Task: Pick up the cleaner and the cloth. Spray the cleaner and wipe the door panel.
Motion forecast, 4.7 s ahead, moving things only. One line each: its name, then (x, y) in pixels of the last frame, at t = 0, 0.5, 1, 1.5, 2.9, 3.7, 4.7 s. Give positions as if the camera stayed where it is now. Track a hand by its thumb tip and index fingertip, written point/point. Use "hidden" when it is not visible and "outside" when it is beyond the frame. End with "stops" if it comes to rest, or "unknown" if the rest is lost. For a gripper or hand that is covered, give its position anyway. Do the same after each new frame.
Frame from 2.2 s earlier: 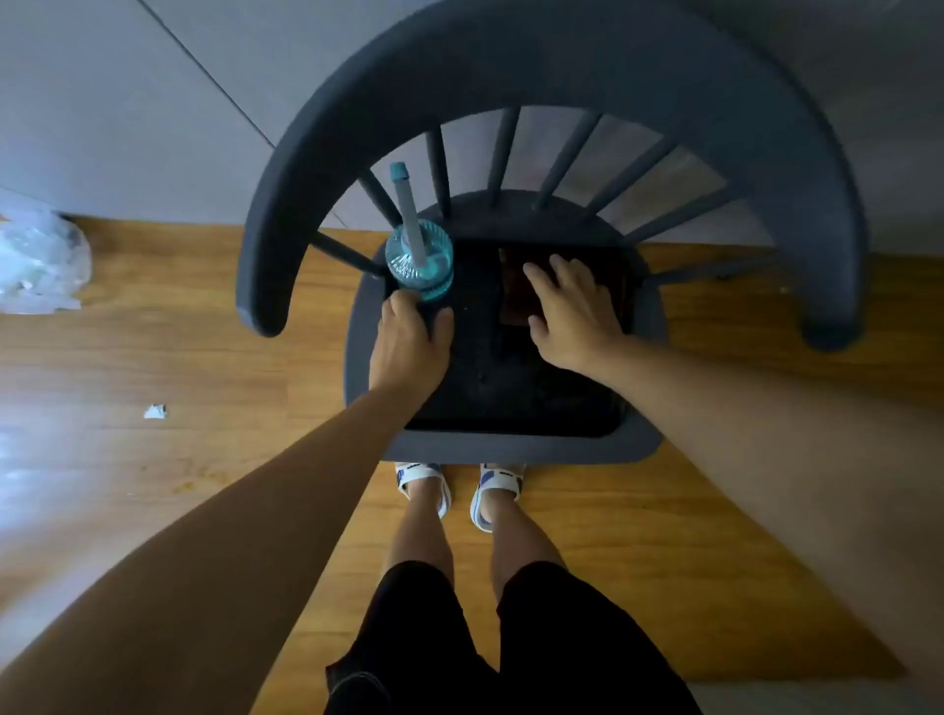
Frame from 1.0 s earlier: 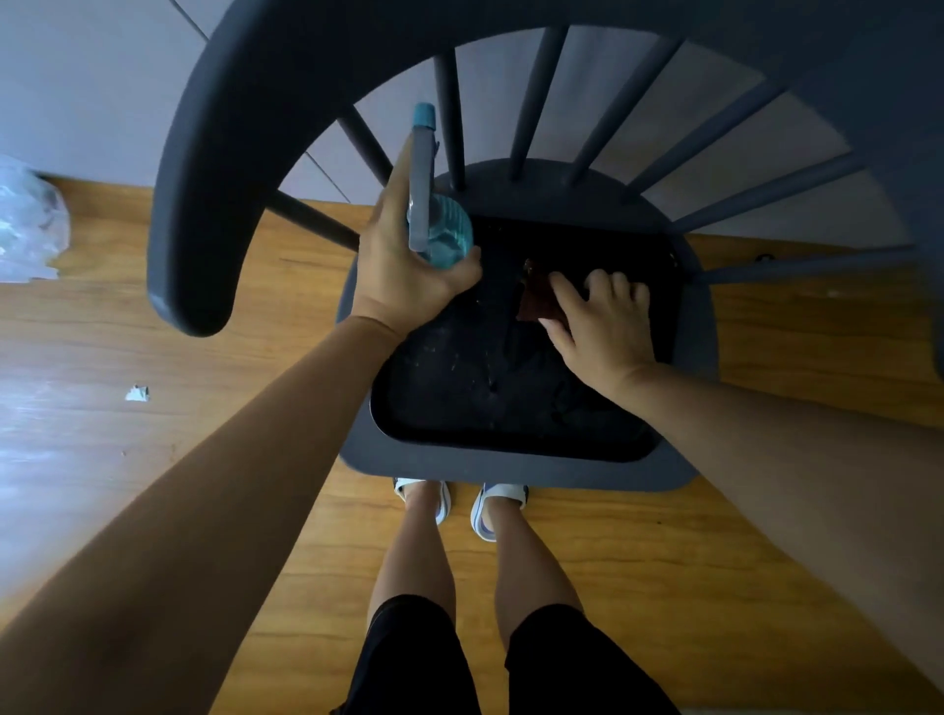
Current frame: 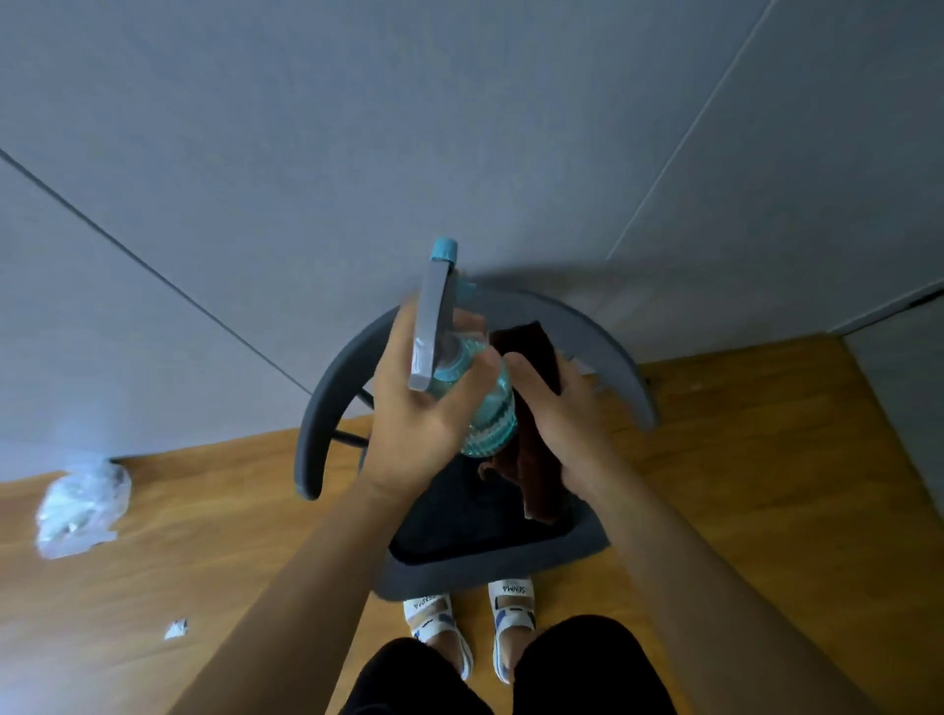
teal spray bottle: (472, 386) outside outside hidden hidden hidden hidden
dark brown cloth: (534, 420) outside outside hidden hidden hidden hidden
left hand: (482, 353)/(465, 325) outside unknown
right hand: (507, 354)/(508, 352) outside/(928, 210) unknown

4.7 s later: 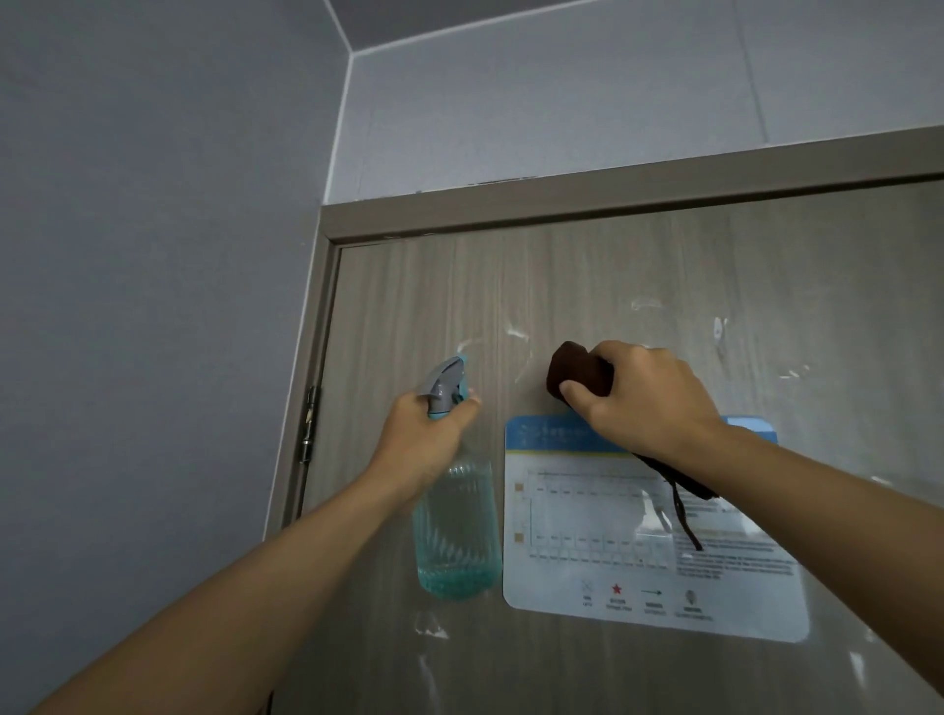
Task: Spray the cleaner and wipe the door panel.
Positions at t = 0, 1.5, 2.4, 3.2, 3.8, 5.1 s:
teal spray bottle: (454, 504) (372, 473) (367, 483) (367, 481) (385, 534) (350, 524)
dark brown cloth: (608, 401) (522, 381) (479, 376) (471, 342) (514, 328) (440, 426)
left hand: (475, 400)/(462, 420) (403, 395)/(397, 399) (396, 408)/(400, 401) (393, 405)/(399, 398) (419, 441)/(412, 456) (382, 444)/(384, 439)
right hand: (565, 381)/(594, 382) (508, 402)/(505, 372) (471, 387)/(466, 358) (461, 351)/(451, 325) (509, 337)/(510, 310) (434, 445)/(430, 419)

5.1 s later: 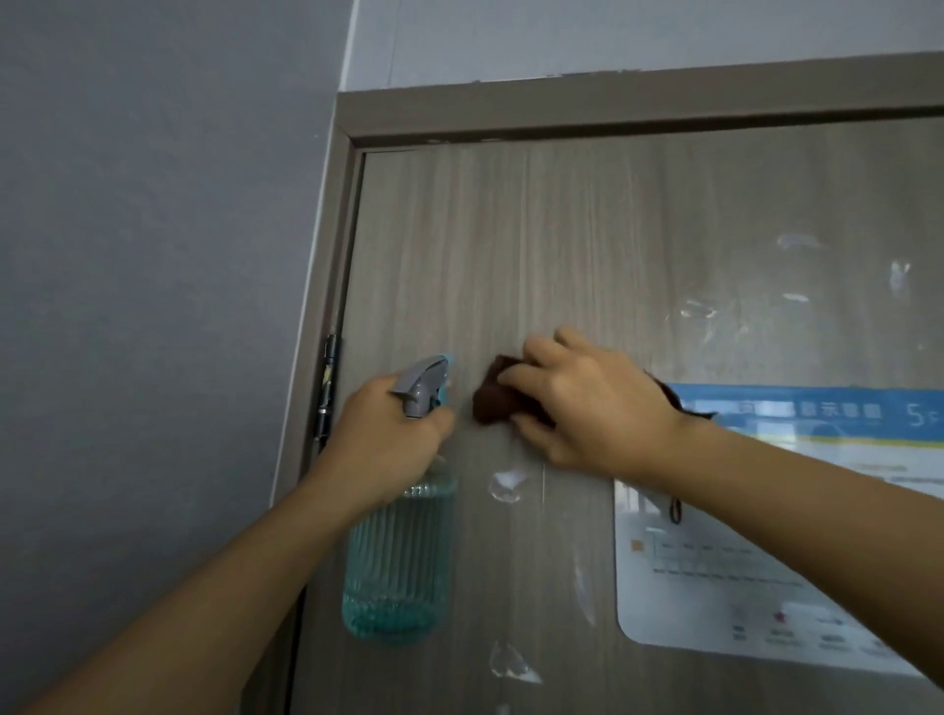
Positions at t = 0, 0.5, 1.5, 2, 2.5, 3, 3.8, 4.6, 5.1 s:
teal spray bottle: (401, 528) (397, 536) (398, 533) (373, 544) outside outside outside outside outside
dark brown cloth: (524, 392) (536, 381) (544, 397) (513, 394) (493, 406) (565, 400) (580, 466) (448, 572) (499, 505)
left hand: (446, 415)/(442, 408) (441, 425)/(438, 412) (438, 429)/(451, 408) (416, 437)/(431, 406) (434, 600)/(432, 606) (552, 706)/(550, 704) (405, 630)/(410, 630) (359, 636)/(378, 604) (391, 607)/(403, 574)
right hand: (516, 418)/(507, 382) (524, 398)/(518, 363) (535, 419)/(543, 392) (504, 420)/(511, 397) (480, 422)/(486, 392) (556, 415)/(560, 386) (570, 485)/(586, 460) (453, 609)/(438, 556) (509, 538)/(505, 487)

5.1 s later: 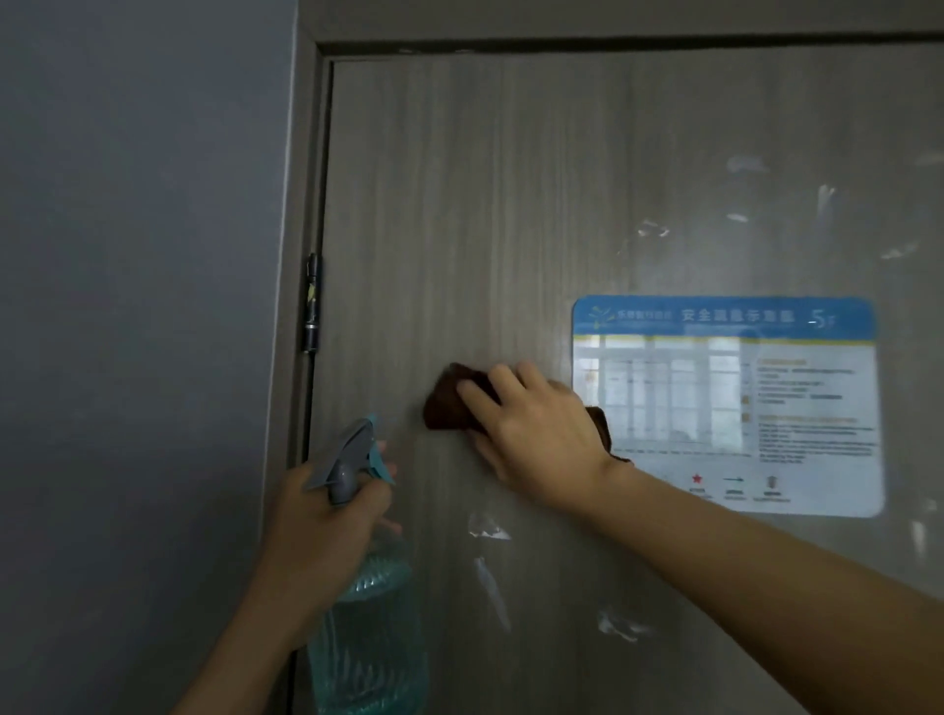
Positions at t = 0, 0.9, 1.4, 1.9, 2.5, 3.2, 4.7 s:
teal spray bottle: (366, 612) (552, 507) (622, 405) (647, 386) (616, 407) (612, 411) (617, 421)
dark brown cloth: (475, 404) (789, 373) (796, 362) (787, 355) (791, 353) (674, 218) (723, 270)
left hand: (387, 479)/(396, 452) (542, 407)/(543, 383) (655, 303)/(660, 294) (674, 278)/(669, 288) (642, 302)/(650, 293) (640, 300)/(643, 294) (632, 317)/(637, 319)
right hand: (483, 431)/(480, 388) (780, 358)/(790, 328) (786, 362)/(797, 326) (779, 363)/(786, 326) (777, 347)/(788, 314) (667, 232)/(647, 198) (731, 290)/(697, 254)

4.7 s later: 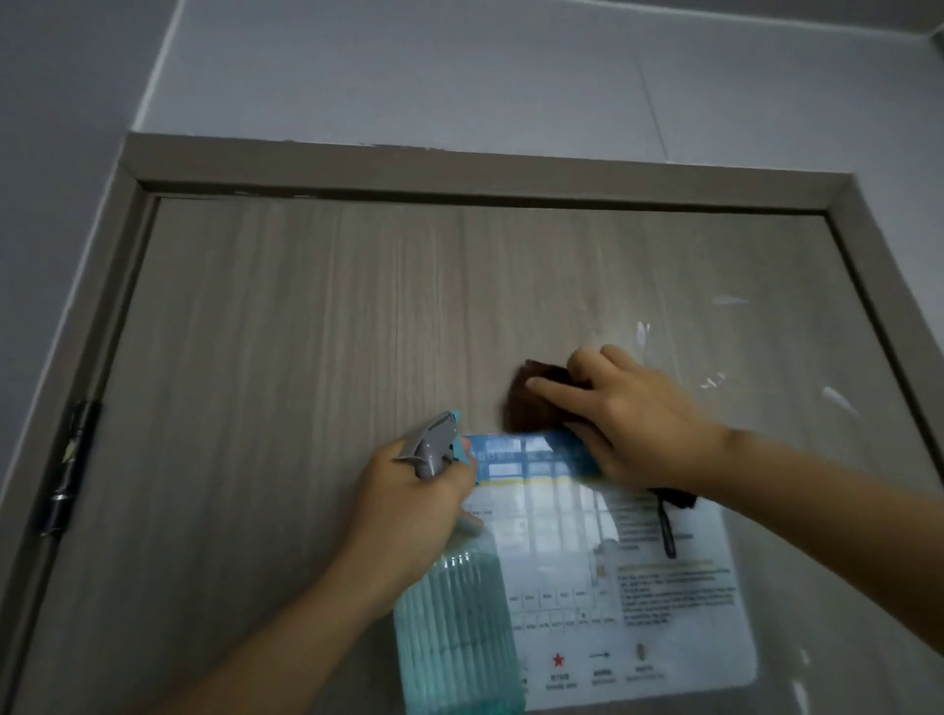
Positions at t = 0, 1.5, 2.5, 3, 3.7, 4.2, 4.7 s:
teal spray bottle: (454, 597) (588, 485) (567, 474) (554, 478) (553, 477) (520, 481) (497, 453)
dark brown cloth: (561, 405) (762, 312) (676, 329) (694, 407) (660, 393) (607, 328) (646, 358)
left hand: (467, 463)/(476, 463) (637, 379)/(610, 379) (627, 383)/(614, 369) (586, 386)/(598, 372) (576, 386)/(599, 373) (537, 392)/(538, 373) (575, 367)/(535, 338)
right hand: (569, 427)/(537, 388) (738, 287)/(744, 243) (673, 332)/(655, 297) (696, 416)/(660, 398) (651, 403)/(620, 377) (588, 322)/(565, 289) (636, 374)/(627, 347)

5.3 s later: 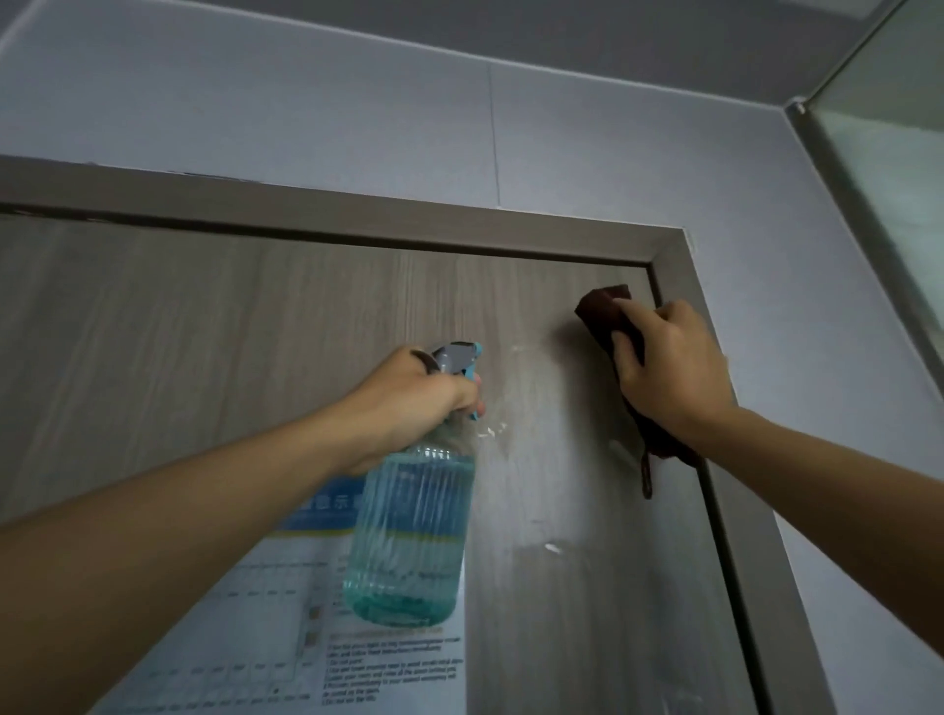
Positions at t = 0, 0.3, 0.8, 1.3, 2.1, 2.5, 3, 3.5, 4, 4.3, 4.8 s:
teal spray bottle: (415, 509) (452, 497) (391, 539) (364, 554) (371, 551) (370, 556) (366, 556) (417, 609) (555, 646) (602, 629) (470, 628)
dark brown cloth: (625, 354) (615, 346) (582, 332) (533, 388) (539, 361) (544, 364) (554, 340) (540, 488) (730, 463) (729, 469) (663, 403)
left hand: (475, 404)/(471, 401) (509, 397)/(489, 401) (456, 432)/(450, 428) (410, 450)/(424, 431) (409, 452)/(427, 427) (409, 452)/(425, 429) (408, 453)/(424, 431) (478, 484)/(488, 455) (619, 527)/(570, 516) (658, 510)/(603, 511) (518, 508)/(523, 485)
right hand: (618, 333)/(621, 302) (609, 333)/(608, 301) (568, 311)/(566, 282) (531, 395)/(511, 350) (527, 362)/(529, 329) (537, 365)/(529, 331) (540, 323)/(544, 299) (541, 514)/(508, 446) (710, 446)/(721, 384) (712, 459)/(718, 395) (658, 415)/(661, 357)

